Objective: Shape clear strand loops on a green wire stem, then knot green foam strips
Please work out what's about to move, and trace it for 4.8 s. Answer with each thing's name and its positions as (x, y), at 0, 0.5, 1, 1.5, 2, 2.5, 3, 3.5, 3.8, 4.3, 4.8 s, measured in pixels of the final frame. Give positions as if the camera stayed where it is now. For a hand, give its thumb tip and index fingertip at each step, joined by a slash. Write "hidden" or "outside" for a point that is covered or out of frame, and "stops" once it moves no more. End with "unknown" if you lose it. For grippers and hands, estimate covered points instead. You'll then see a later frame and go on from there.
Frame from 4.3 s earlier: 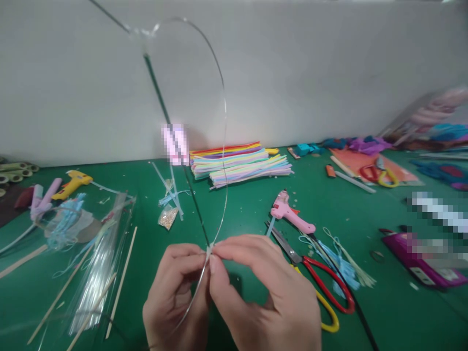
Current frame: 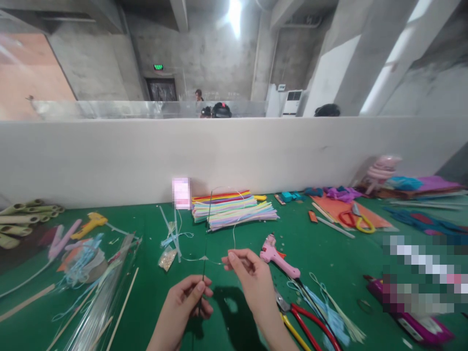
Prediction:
green wire stem with clear loops: (208, 229) (221, 234) (221, 232) (219, 232) (216, 230) (219, 231) (214, 229) (217, 241) (205, 263) (213, 254) (230, 253)
left hand: (208, 280)/(210, 282) (214, 287)/(217, 294) (213, 286)/(216, 293) (213, 285)/(215, 292) (213, 284)/(215, 291) (213, 285)/(215, 293) (215, 288)/(219, 296) (131, 261)/(166, 237) (137, 228)/(167, 226) (156, 226)/(168, 231) (175, 228)/(176, 246)
right hand: (230, 250)/(228, 255) (253, 207)/(248, 188) (253, 214)/(250, 190) (250, 214)/(248, 193) (248, 217)/(251, 199) (249, 216)/(251, 202) (235, 246)/(232, 236) (218, 282)/(213, 289) (209, 308)/(203, 316) (213, 303)/(207, 309) (236, 298)/(236, 303)

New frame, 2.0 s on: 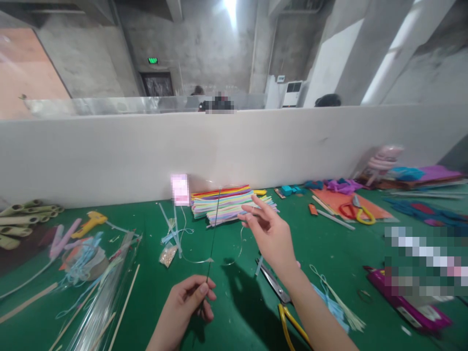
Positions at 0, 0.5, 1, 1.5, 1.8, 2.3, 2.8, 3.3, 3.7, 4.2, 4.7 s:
green wire stem with clear loops: (215, 226) (218, 227) (212, 225) (216, 237) (203, 259) (211, 250) (228, 248) (226, 251) (226, 252) (219, 260) (211, 262)
left hand: (212, 280)/(215, 286) (213, 281)/(215, 287) (215, 283)/(219, 291) (127, 260)/(164, 234) (130, 227)/(162, 224) (150, 223)/(164, 229) (172, 225)/(173, 243) (173, 222)/(176, 237) (176, 225)/(172, 241) (166, 222)/(171, 233) (161, 216)/(168, 228)
right hand: (247, 212)/(249, 194) (248, 211)/(250, 196) (234, 241)/(231, 231) (217, 278)/(213, 284) (208, 304)/(203, 311) (212, 298)/(207, 304) (235, 293)/(235, 298) (233, 295)/(233, 301) (235, 297)/(235, 302) (228, 308)/(221, 316) unknown

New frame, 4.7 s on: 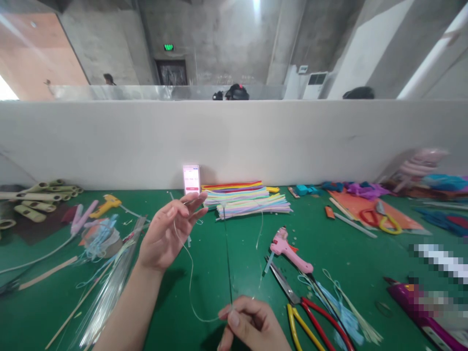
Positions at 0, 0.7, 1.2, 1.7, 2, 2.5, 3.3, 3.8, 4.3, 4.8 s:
green wire stem with clear loops: (227, 255) (219, 257) (218, 257) (220, 256) (218, 257) (217, 257) (237, 248) (241, 247) (244, 237) (237, 236)
left hand: (178, 204)/(184, 216) (157, 210)/(178, 213) (164, 205)/(179, 210) (155, 204)/(180, 211) (156, 205)/(177, 213) (167, 204)/(172, 210) (181, 202)/(186, 221) (192, 208)/(187, 222) (216, 232)/(219, 234) (200, 216)/(225, 228)

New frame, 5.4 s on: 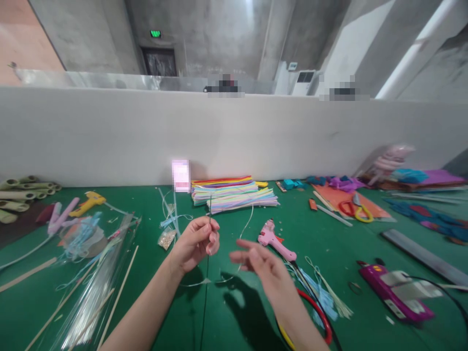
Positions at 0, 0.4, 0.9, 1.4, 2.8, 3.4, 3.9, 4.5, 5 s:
green wire stem with clear loops: (209, 239) (209, 239) (213, 243) (212, 237) (209, 250) stops
pink hot glue gun: (275, 241) (275, 241) (275, 241) (275, 241) (275, 241) (275, 241) (271, 236) (310, 233) (308, 227)
left hand: (210, 225)/(214, 229) (207, 227)/(215, 229) (209, 233)/(218, 235) (209, 223)/(217, 224) (198, 301)/(205, 275) (245, 340)/outside (184, 300)/(187, 297) (217, 273)/(222, 264) (245, 203)/(241, 196)
right hand: (246, 248)/(233, 244) (247, 217)/(241, 217) (261, 199)/(252, 213) (255, 202)/(249, 200) (211, 336)/(221, 347) (251, 296)/(252, 327) (271, 245)/(273, 239) (303, 237)/(305, 233) (305, 233)/(303, 234)

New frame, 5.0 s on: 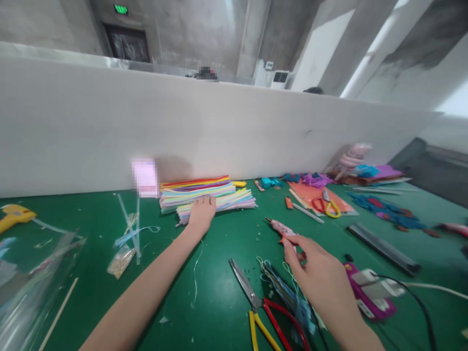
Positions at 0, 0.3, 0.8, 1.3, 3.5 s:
bundle of pastel foam strips: (216, 204) (212, 199) (190, 227) (164, 220) (155, 221)
left hand: (220, 208)/(217, 200) (204, 208)/(207, 197) (168, 246)/(183, 211) (149, 227)/(145, 202) (135, 230)/(141, 214)
right hand: (283, 242)/(281, 242) (235, 227)/(230, 226) (180, 244)/(188, 220) (194, 227)/(199, 224) (195, 227)/(193, 217)

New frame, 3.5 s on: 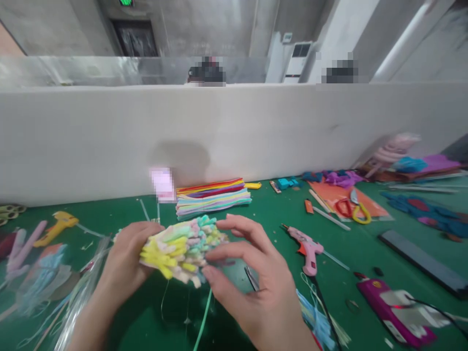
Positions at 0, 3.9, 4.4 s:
bundle of pastel foam strips: (174, 249) (163, 272) (165, 249)
right hand: (211, 268)/(209, 261) (193, 281)/(201, 249) (196, 269)/(195, 265)

